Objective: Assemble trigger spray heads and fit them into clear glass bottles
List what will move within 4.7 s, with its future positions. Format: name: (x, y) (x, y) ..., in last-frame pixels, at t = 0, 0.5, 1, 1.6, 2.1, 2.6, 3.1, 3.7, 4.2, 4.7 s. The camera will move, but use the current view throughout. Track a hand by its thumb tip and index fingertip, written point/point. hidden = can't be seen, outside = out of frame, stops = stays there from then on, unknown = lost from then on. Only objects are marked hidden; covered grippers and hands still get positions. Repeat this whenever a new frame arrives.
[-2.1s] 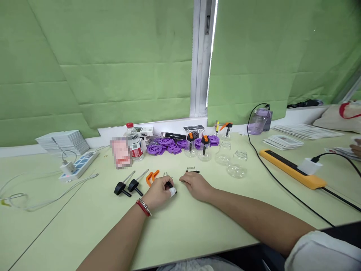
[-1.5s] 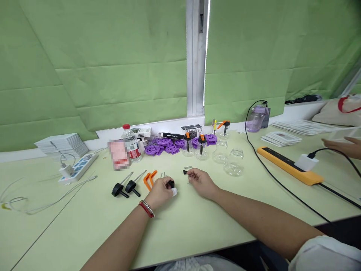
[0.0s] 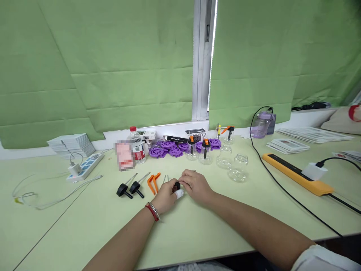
black L-shaped nozzle piece: (177, 186) (176, 186) (177, 187) (177, 189) (172, 202) (169, 204) (169, 210) (169, 210) hidden hidden
black L-shaped nozzle piece: (192, 176) (192, 176) (192, 176) (192, 176) (192, 176) (192, 177) (182, 189) (180, 194) (181, 193) (182, 191)
left hand: (183, 191)/(180, 190) (184, 191)/(178, 192) (184, 193)/(180, 192) (184, 196)/(182, 190) (179, 200)/(175, 196) (172, 193)/(170, 192) (179, 190)/(184, 188) (179, 189)/(182, 190) (183, 192)/(184, 192) (184, 192)/(185, 191)
right hand: (182, 182)/(178, 184) (194, 183)/(195, 183) (184, 178)/(182, 174) (181, 190)/(180, 188) (180, 195)/(177, 197) (197, 179)/(192, 177) (187, 192)/(184, 192) (192, 174)/(185, 173) (191, 182)/(185, 182) (192, 182)/(184, 180)

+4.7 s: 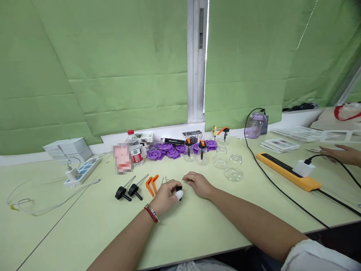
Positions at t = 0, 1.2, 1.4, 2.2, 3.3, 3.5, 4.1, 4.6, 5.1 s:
right hand: (190, 182)/(182, 181) (191, 182)/(187, 179) (192, 179)/(189, 174) (193, 183)/(190, 184) (182, 188)/(177, 188) (189, 178)/(187, 178) (192, 179)/(187, 176) (184, 181)/(180, 181) (183, 185)/(180, 186)

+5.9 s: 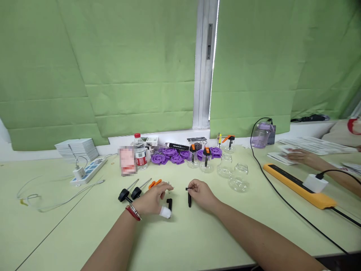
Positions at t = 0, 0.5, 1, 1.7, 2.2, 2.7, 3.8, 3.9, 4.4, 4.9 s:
black L-shaped nozzle piece: (170, 204) (179, 204) (186, 202) hidden hidden (192, 179) stops
black L-shaped nozzle piece: (190, 198) (192, 200) (191, 204) hidden hidden (196, 180) stops
black spray head body with tube: (136, 193) (136, 193) (136, 193) (136, 193) (136, 193) (134, 202) (130, 183) (135, 184) (168, 188) (174, 189)
orange trigger lever: (157, 183) (157, 183) (157, 183) (157, 183) (157, 183) (157, 183) (174, 174) (181, 172) (190, 181) (187, 184)
left hand: (172, 216)/(176, 192) (179, 215)/(182, 201) (187, 212)/(189, 198) (143, 178)/(144, 174) (143, 186)/(142, 186) (144, 190)/(138, 188) (145, 183)/(142, 179) (150, 183)/(148, 179) (171, 191)/(169, 186) (180, 196)/(175, 185)
right hand: (189, 191)/(189, 190) (191, 192)/(190, 193) (189, 193)/(187, 194) (184, 193)/(185, 180) (186, 187)/(187, 175) (165, 191)/(168, 191) (176, 175)/(177, 180) (183, 174)/(184, 180) (193, 185)/(195, 190) (191, 186)/(192, 192)

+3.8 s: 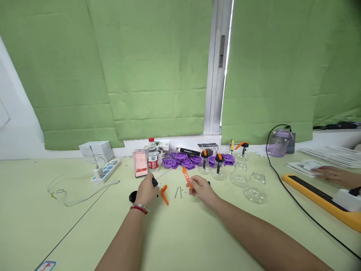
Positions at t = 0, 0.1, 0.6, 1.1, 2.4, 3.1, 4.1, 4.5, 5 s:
black spray head body with tube: (154, 182) (160, 183) (192, 188) (199, 189) (206, 199) (162, 178) (161, 183) (194, 197) (200, 197)
orange trigger lever: (187, 178) (194, 176) (203, 186) (201, 189) (197, 199) (166, 174) (169, 178) (196, 197) (197, 199)
thin metal pin: (177, 192) (177, 192) hidden hidden hidden hidden hidden (188, 186) (186, 187)
left hand: (158, 185)/(156, 181) (163, 186)/(161, 181) (183, 195)/(182, 190) (193, 201)/(187, 189) (189, 189)/(195, 192) (156, 174)/(158, 174) (163, 175)/(167, 176) (186, 187)/(193, 191) (187, 188)/(194, 194)
right hand: (189, 179)/(189, 184) (196, 179)/(197, 184) (206, 190)/(208, 196) (205, 192)/(205, 198) (200, 198)/(201, 206) (177, 199)/(176, 201) (176, 191)/(172, 194) (188, 178)/(188, 178) (186, 180)/(187, 180)

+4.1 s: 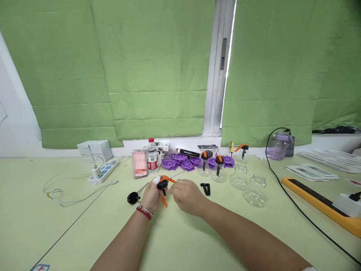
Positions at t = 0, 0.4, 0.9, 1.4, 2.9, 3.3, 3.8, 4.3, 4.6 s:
black L-shaped nozzle piece: (208, 189) (208, 189) (208, 189) (208, 189) (211, 182) (185, 194) stops
black spray head body with tube: (162, 184) (186, 202) (187, 203) (183, 200) (170, 186) stops
orange trigger lever: (169, 179) (195, 199) (196, 201) (181, 196) (174, 177) stops
left hand: (162, 176)/(166, 177) (185, 188)/(192, 193) (186, 190)/(193, 196) (181, 186)/(185, 194) (170, 179)/(171, 180) (169, 179)/(172, 180) (168, 178)/(174, 182) (178, 191)/(175, 182) (178, 192)/(176, 184)
right hand: (175, 193)/(171, 195) (188, 180)/(188, 180) (186, 182)/(187, 181) (183, 193)/(181, 196) (212, 184)/(212, 183) (186, 197)/(185, 197) stops

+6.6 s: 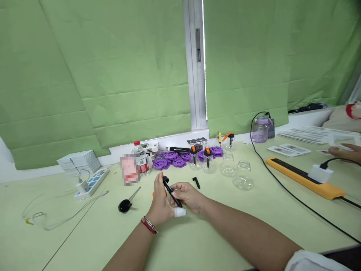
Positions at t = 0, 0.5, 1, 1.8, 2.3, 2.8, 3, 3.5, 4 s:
black L-shaped nozzle piece: (177, 200) (176, 198) (170, 195) (168, 195) (171, 199) hidden hidden hidden hidden
black spray head body with tube: (165, 181) (166, 182) (166, 185) (173, 200) (175, 206) stops
orange trigger lever: (165, 193) (164, 177) (163, 197) (163, 214) (165, 217) stops
thin metal pin: hidden hidden hidden hidden (178, 187) (175, 195) hidden hidden hidden
left hand: (180, 208)/(164, 173) (180, 207)/(164, 173) (176, 200)/(163, 175) (167, 188)/(173, 189) (172, 193)/(178, 195) (174, 192)/(178, 198) (175, 194)/(178, 197) stops
right hand: (171, 193)/(169, 191) (173, 191)/(170, 186) (176, 184)/(180, 185) (180, 193)/(180, 194) (178, 189)/(178, 188) (175, 200)/(174, 197) (175, 203)/(173, 199) (176, 206)/(174, 200) (176, 207)/(175, 202)

